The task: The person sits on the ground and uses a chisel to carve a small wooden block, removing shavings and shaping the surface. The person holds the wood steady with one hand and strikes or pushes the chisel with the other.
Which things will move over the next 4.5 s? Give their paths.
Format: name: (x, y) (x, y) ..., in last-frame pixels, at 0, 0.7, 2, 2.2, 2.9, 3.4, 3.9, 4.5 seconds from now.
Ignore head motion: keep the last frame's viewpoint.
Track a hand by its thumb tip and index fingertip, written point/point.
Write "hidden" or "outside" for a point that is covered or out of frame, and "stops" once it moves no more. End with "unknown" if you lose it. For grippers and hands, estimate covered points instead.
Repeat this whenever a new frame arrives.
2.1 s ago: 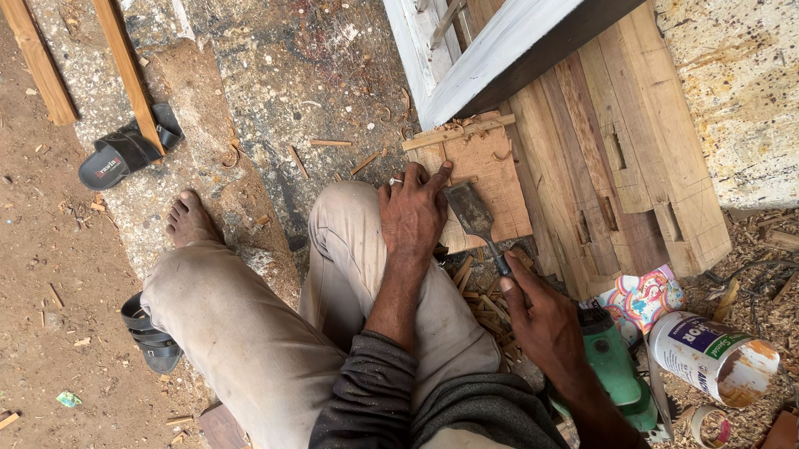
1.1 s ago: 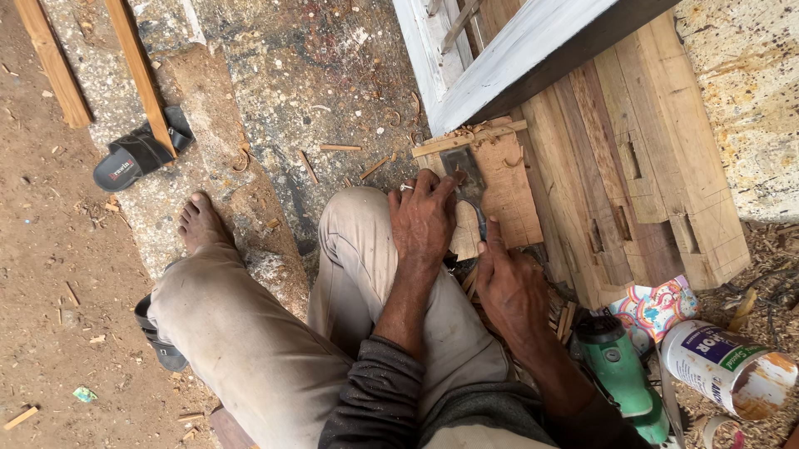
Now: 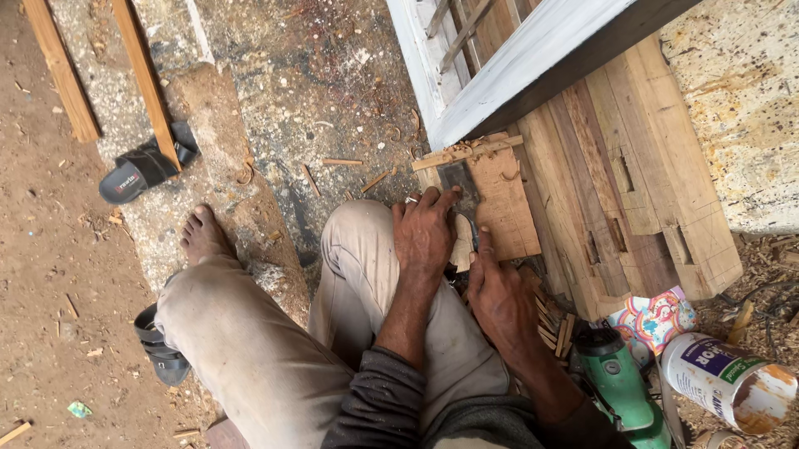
wide metal chisel with wooden handle: (473, 228) (513, 263) (483, 234) (479, 228) (534, 244) (496, 258) (484, 234) (484, 240)
left hand: (448, 213)/(455, 192) (463, 212)/(454, 210) (449, 211)/(456, 189) (450, 209)/(455, 186) (460, 212)/(459, 203) (452, 212)/(459, 187) (453, 209)/(464, 185) (452, 213)/(465, 190)
right hand: (474, 259)/(489, 228) (525, 301)/(531, 272) (490, 269)/(501, 240) (484, 258)/(496, 232) (538, 282)/(546, 253) (504, 291)/(512, 264) (490, 272)/(502, 240) (486, 275)/(499, 245)

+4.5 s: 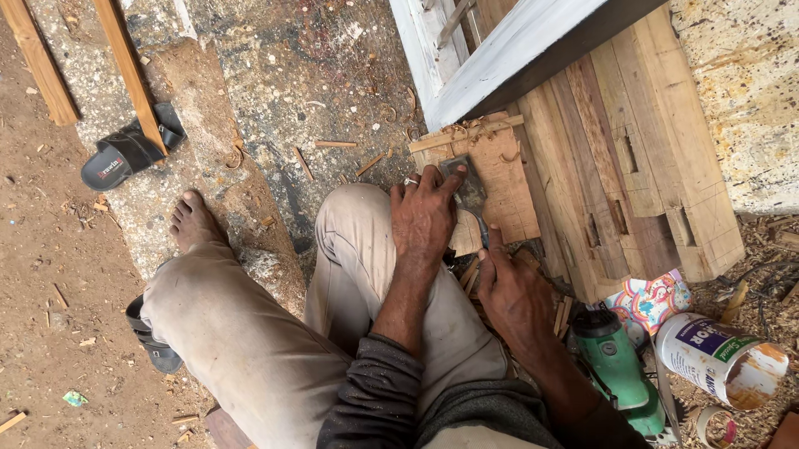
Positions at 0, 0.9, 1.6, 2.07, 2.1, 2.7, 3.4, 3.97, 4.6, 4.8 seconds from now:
wide metal chisel with wooden handle: (481, 223) (546, 223) (601, 275) (605, 278) (605, 277) (582, 270) (560, 270) (555, 270) (521, 259) (514, 254)
small thin wooden peg: (451, 157) hidden (316, 137) stops
pale thin wooden peg: hidden hidden hidden (523, 312) (525, 306) (470, 176) (456, 165) stops
left hand: (448, 196)/(461, 172) (443, 170)/(443, 163) (488, 232)/(502, 237) (506, 297)/(514, 292) (511, 296)/(519, 295) (471, 197)/(463, 184) (460, 198)/(454, 167) stops
right hand: (483, 259)/(497, 228) (558, 254)/(532, 239) (571, 309)/(580, 291) (576, 310)/(583, 290) (577, 309)/(583, 290) (559, 305)/(563, 285) (542, 310)/(544, 287) (537, 310)/(540, 290) (521, 305)/(529, 269) (516, 297)/(529, 254)

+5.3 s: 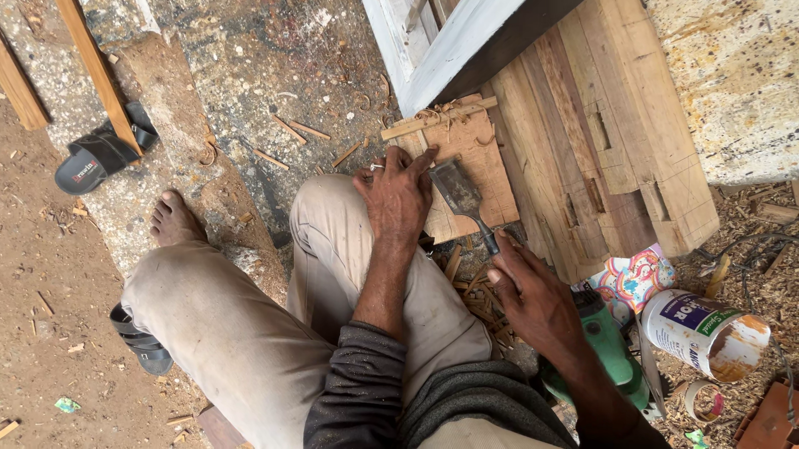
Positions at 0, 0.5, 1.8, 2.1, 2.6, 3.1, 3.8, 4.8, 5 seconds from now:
wide metal chisel with wooden handle: (483, 228) (481, 226) (460, 190) (465, 211) (460, 187) (451, 197) (502, 212) (500, 221) (497, 220)
pale thin wooden peg: (423, 143) (424, 143) (433, 160) (434, 178) (430, 153) (428, 152) (425, 151) stops
left hand: (424, 173)/(433, 149) (423, 171)/(434, 149) (429, 173)/(430, 156) (427, 173)/(434, 164) (427, 171)/(434, 157) (424, 179)/(431, 162) (437, 170)/(430, 167) (432, 166)/(422, 155) (441, 172)/(425, 150)
right hand: (494, 273)/(502, 231) (495, 269)/(499, 233) (468, 232)/(473, 194) (469, 250)/(476, 214) (462, 234)/(472, 198) (451, 236)/(464, 201) (511, 242)/(509, 221) (510, 254)/(515, 229) (509, 257)/(516, 229)

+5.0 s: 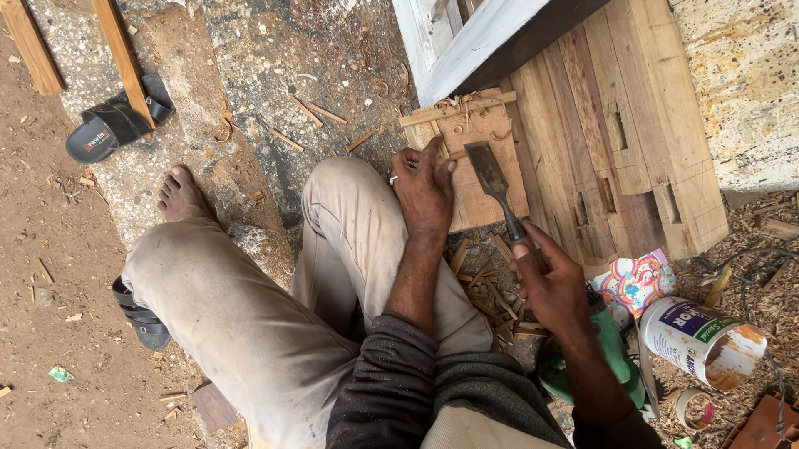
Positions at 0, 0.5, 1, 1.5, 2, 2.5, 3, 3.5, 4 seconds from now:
wide metal chisel with wooden handle: (508, 213) (494, 220) (486, 215) (471, 184) (471, 191) (473, 198) (459, 188) (519, 190) (524, 213)
left hand: (455, 163)/(440, 139) (431, 173)/(441, 138) (439, 169)/(450, 152) (440, 160)/(449, 145) (437, 163)/(447, 150) (435, 164)/(446, 146) (432, 177)/(443, 148) (447, 160)/(430, 141) (443, 170)/(447, 154)
right hand: (518, 250)/(525, 223) (505, 255)/(513, 227) (494, 250)/(502, 216) (479, 218)/(487, 183) (475, 229)/(486, 193) (474, 228)/(486, 191) (462, 222)/(474, 191) (527, 218)/(514, 217) (529, 262)/(539, 225)

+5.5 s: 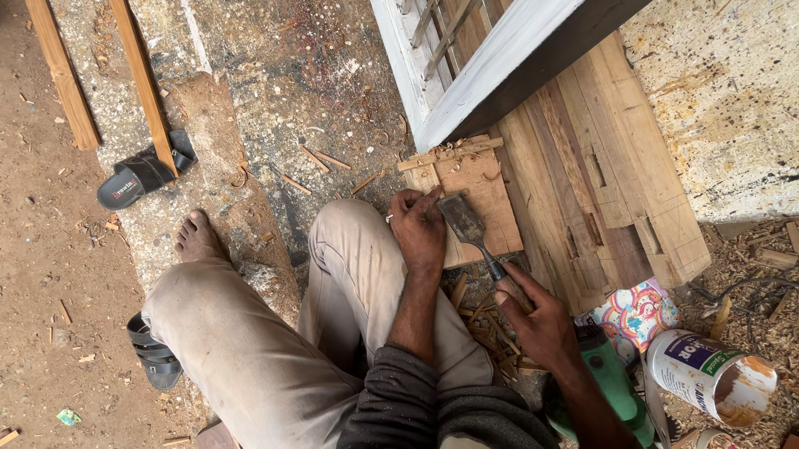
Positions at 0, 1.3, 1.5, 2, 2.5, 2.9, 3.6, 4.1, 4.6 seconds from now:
wide metal chisel with wooden handle: (487, 256) (486, 253) (480, 253) (470, 241) (469, 225) (494, 251) (471, 245) (464, 227) (508, 227)
left hand: (433, 209)/(440, 191) (434, 205)/(445, 194) (442, 205)/(447, 204) (440, 200)/(449, 189) (445, 201)/(428, 171) (448, 203)/(428, 177) (440, 206)/(450, 195) (436, 206)/(446, 183) (445, 197)/(437, 183)
right hand: (499, 297)/(507, 265) (499, 285)/(506, 257) (492, 287)/(498, 257) (475, 273)/(488, 245) (480, 248)/(485, 230) (508, 285)/(514, 255) (476, 277)/(484, 246) (467, 251)/(476, 220) (523, 239)/(502, 249)

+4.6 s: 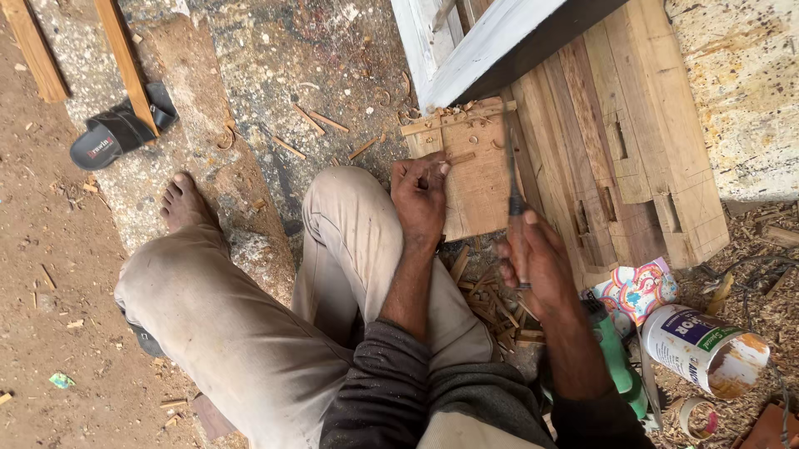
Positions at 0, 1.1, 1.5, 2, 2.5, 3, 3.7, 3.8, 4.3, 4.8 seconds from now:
wide metal chisel with wooden handle: (514, 200) (516, 225) (503, 228) (490, 226) (475, 217) (463, 196) (502, 271) (480, 296) (452, 285) (451, 285)
pale thin wooden peg: (443, 147) (438, 147) (438, 146) (439, 147) (435, 143) (435, 143) (422, 140) (422, 141) (426, 147) (340, 131)
left hand: (447, 166)/(439, 151) (449, 168)/(440, 171) (448, 174)/(441, 151) (434, 175)/(440, 150) (434, 175)/(445, 161) (433, 176)/(444, 157) (411, 157)/(408, 146) (407, 156)/(404, 144) (405, 153)/(408, 142) (323, 118)/(312, 118)
right hand: (530, 212)/(507, 222) (524, 255)/(527, 229) (513, 259)/(520, 228) (502, 259)/(506, 229) (481, 249)/(487, 212) (466, 223)/(474, 185) (535, 298)/(488, 285) (520, 323)/(466, 310) (498, 313)/(442, 296) (495, 315)/(441, 292)

